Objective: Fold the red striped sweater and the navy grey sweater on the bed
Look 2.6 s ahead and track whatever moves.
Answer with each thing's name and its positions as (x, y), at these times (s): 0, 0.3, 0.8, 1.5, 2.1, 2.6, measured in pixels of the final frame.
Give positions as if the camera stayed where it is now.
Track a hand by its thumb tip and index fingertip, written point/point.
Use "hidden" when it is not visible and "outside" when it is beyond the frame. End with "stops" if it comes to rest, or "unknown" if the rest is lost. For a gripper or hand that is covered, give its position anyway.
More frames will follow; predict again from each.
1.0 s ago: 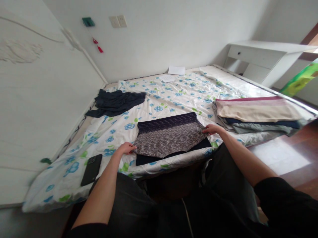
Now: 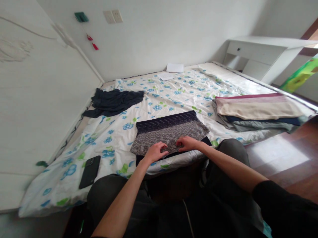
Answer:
left hand: (166, 151)/(166, 148) (167, 153)/(169, 152) (170, 150)/(169, 153) (148, 127)/(144, 123) stops
right hand: (180, 149)/(178, 146) (180, 148)/(176, 149) (180, 153)/(181, 153) (178, 151)/(180, 152) (152, 128)/(150, 123) (187, 118)/(186, 114)

